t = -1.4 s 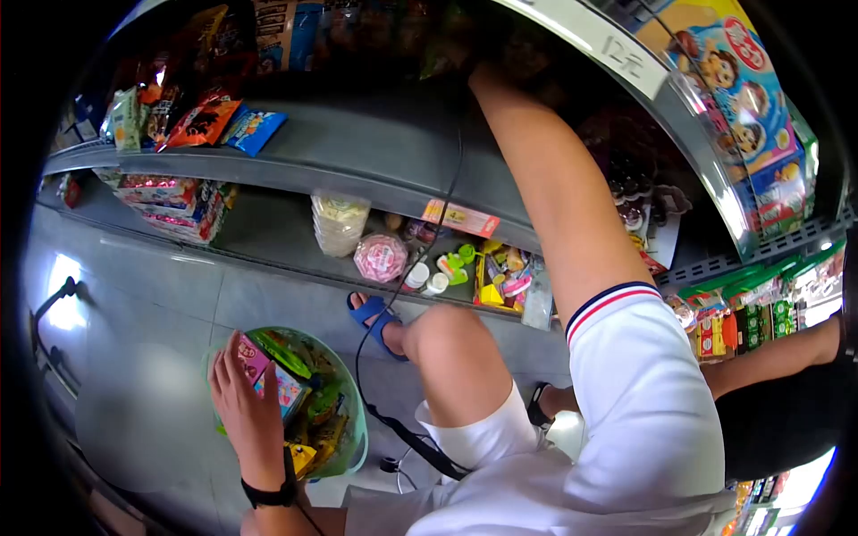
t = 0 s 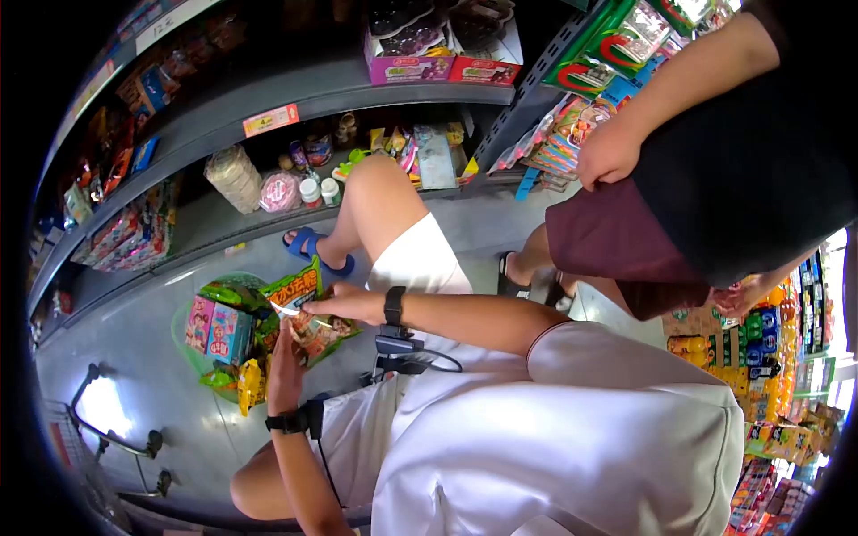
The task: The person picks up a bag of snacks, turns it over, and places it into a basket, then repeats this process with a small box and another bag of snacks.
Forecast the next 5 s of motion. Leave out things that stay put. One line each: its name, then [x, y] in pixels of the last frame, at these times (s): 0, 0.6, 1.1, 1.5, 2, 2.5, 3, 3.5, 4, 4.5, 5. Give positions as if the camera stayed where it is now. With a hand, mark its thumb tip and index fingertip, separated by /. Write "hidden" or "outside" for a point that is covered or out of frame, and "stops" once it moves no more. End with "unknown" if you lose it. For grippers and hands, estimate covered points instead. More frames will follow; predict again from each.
green and orange snack bag: [308, 312] [318, 318] [319, 316] [318, 313] [299, 318] [284, 318] [282, 315] [289, 316] [286, 300] [275, 304] [271, 313]
left hand: [277, 335]/[294, 322] [315, 336]/[317, 330] [317, 334]/[317, 327] [318, 334]/[319, 327] [295, 339]/[298, 328] [281, 346]/[278, 336] [279, 347]/[289, 355] [281, 341]/[288, 349] [291, 336]/[297, 331] [287, 336]/[290, 329] [281, 334]/[275, 326]
right hand: [306, 312]/[313, 309] [318, 318]/[333, 326] [313, 315]/[336, 318] [314, 312]/[326, 319] [300, 310]/[301, 317] [285, 311]/[282, 318] [285, 309]/[281, 315] [299, 335]/[301, 329] [300, 322]/[301, 308] [297, 328]/[291, 305] [290, 315]/[289, 300]

